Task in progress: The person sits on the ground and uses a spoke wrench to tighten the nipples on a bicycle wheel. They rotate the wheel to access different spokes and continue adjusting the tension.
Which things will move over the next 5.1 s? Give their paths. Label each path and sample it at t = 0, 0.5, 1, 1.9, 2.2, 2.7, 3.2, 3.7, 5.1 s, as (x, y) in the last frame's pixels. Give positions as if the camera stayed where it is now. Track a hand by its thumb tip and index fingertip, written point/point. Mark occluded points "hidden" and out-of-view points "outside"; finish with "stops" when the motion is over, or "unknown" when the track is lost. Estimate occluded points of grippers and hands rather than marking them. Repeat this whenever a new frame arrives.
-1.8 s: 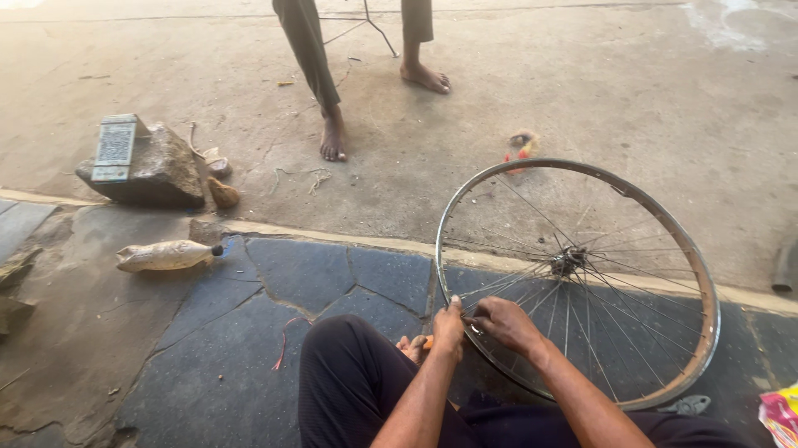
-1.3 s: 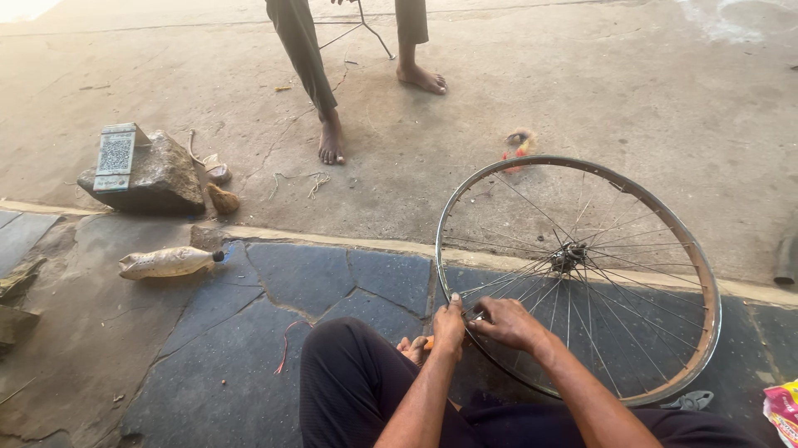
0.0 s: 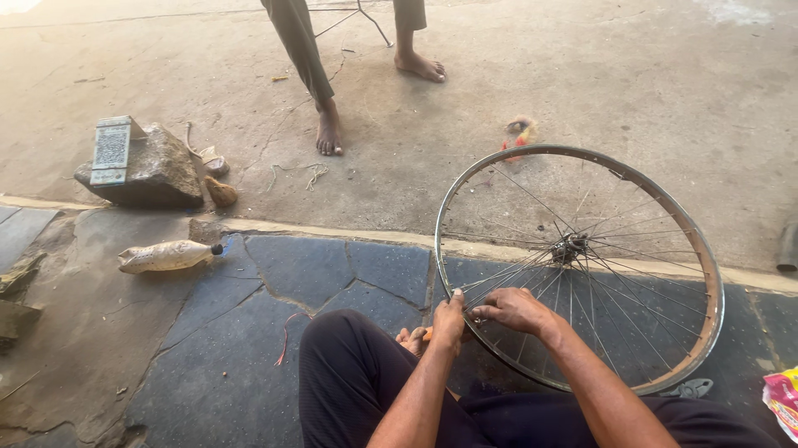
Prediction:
left hand: (457, 291)/(464, 303) (456, 288)/(463, 300) (457, 291)/(459, 299) (460, 289)/(464, 296) (459, 287)/(457, 295) (470, 296)/(468, 299) (463, 295)/(462, 296) (463, 294)/(454, 295) (469, 301)/(469, 306)
right hand: (476, 312)/(485, 313) (473, 308)/(489, 313) (487, 324)/(485, 318) (475, 309)/(485, 306) (485, 327)/(477, 310) (473, 312)/(479, 303) (477, 318)/(481, 305) (488, 320)/(487, 308) (480, 310)/(483, 313)

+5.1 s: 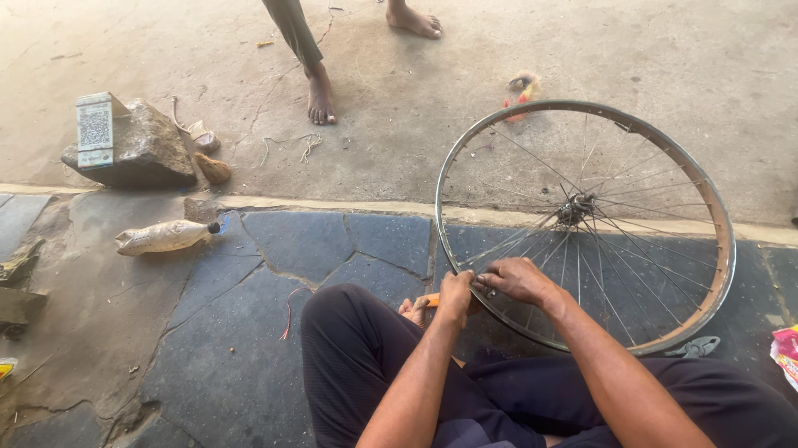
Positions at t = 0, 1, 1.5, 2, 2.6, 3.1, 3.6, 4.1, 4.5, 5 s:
left hand: (469, 271)/(469, 275) (465, 265)/(466, 269) (460, 262)/(461, 267) (465, 265)/(467, 268) (458, 260)/(460, 266) (463, 263)/(467, 269) (459, 261)/(461, 266) (463, 263)/(468, 269) (457, 258)/(460, 266) (456, 257)/(460, 265)
right hand: (480, 279)/(483, 282) (475, 281)/(486, 287) (483, 286)/(486, 281) (476, 272)/(484, 283) (483, 281)/(489, 279) (472, 284)/(491, 290) (485, 294)/(489, 279) (473, 278)/(489, 291) (486, 297)/(487, 275) (487, 297)/(484, 280)

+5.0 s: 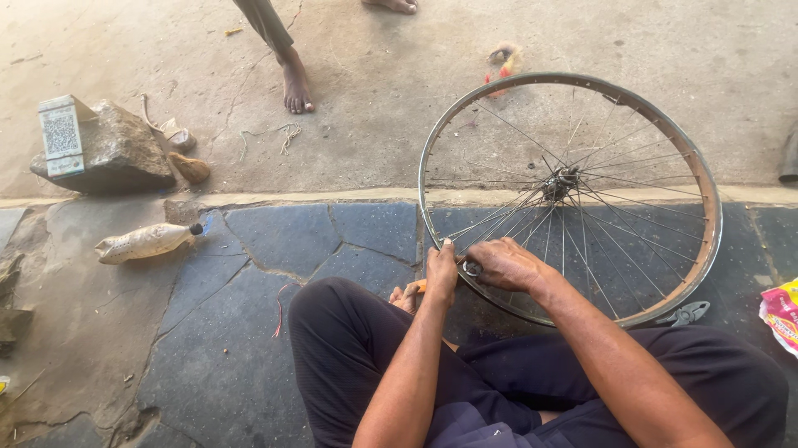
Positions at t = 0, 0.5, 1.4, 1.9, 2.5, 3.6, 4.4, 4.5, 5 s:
spoked metal bicycle wheel: (564, 189) (564, 189) (558, 191) (561, 189) (571, 199) (493, 213) (485, 226) (486, 225) (569, 203)
small round metal spoke wrench: (471, 268) (469, 265) (470, 270) (470, 268) (482, 274) (479, 271) (483, 272) (482, 273) (480, 281)
left hand: (446, 241)/(451, 248) (449, 244)/(455, 252) (442, 243)/(448, 249) (451, 252)/(451, 253) (464, 252)/(448, 257) (463, 259)/(465, 266) stops
right hand: (478, 279)/(474, 263) (463, 260)/(477, 264) (472, 276)/(475, 266) (465, 262)/(472, 263) (474, 264)/(487, 260) (483, 284)/(481, 266) (479, 266)/(479, 264) (479, 275)/(480, 269) (477, 273)/(482, 266)

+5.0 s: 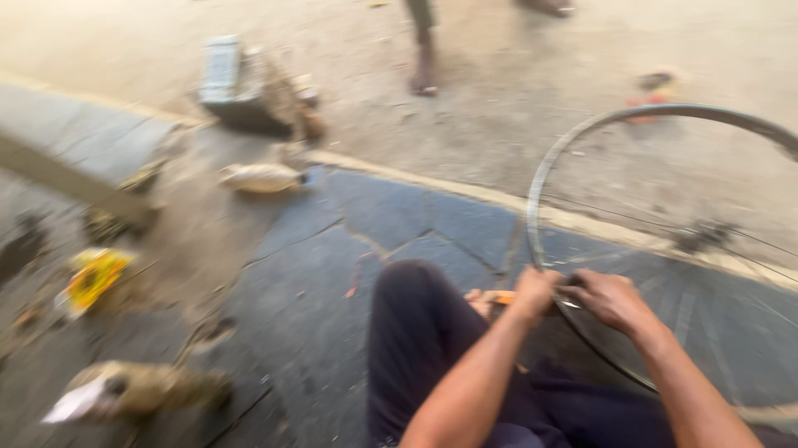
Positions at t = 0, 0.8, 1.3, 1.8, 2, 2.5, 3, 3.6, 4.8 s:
spoked metal bicycle wheel: (702, 244) (699, 232) (697, 232) (696, 230) (697, 230) (699, 224) (710, 222) (703, 226) (718, 215)
small round metal spoke wrench: (567, 300) (569, 287) (569, 290) (567, 290) (569, 291) (572, 284) (578, 280) (634, 253) (620, 288)
left hand: (557, 276)/(558, 283) (552, 267)/(550, 264) (550, 263)/(548, 266) (549, 262)/(546, 261) (547, 263)/(542, 263) (552, 254)/(557, 264) (560, 251)/(558, 263) (549, 258)/(547, 268) (565, 261)/(554, 244)
right hand: (568, 290)/(574, 285) (569, 283)/(567, 277) (557, 275)/(577, 290) (580, 310)/(564, 283) (569, 299)/(568, 289) (588, 261)/(601, 259) (567, 285)/(590, 287) (644, 236)/(634, 251) (613, 250)/(601, 267)

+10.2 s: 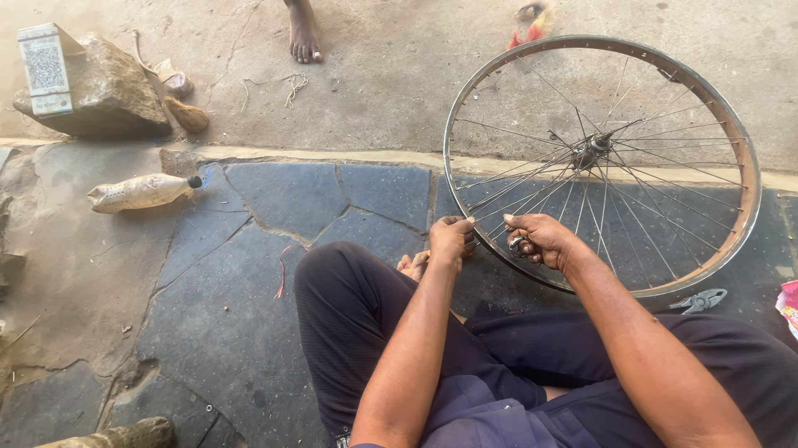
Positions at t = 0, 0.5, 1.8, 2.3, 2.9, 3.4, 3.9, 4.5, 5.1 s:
spoked metal bicycle wheel: (594, 154) (594, 158) (589, 165) (586, 178) (524, 193) (509, 196) (524, 190) (589, 171) (606, 162)
small round metal spoke wrench: (519, 244) (521, 246) (516, 255) (521, 255) (519, 257) (519, 255) (519, 256) (524, 257) (536, 255)
left hand: (473, 219)/(468, 220) (466, 220)/(466, 220) (465, 230)/(467, 232) (477, 221)/(474, 233) (473, 224)/(472, 231) (471, 223)/(468, 226) (474, 226)/(471, 232) (471, 225)/(467, 233) (483, 229)/(480, 233)
right hand: (507, 217)/(508, 231) (508, 217)/(509, 232) (505, 230)/(505, 242) (514, 232)/(513, 244) (509, 233)/(511, 248) (508, 229)/(508, 244) (508, 232)/(511, 247) (513, 228)/(513, 243) (521, 233)/(526, 253)

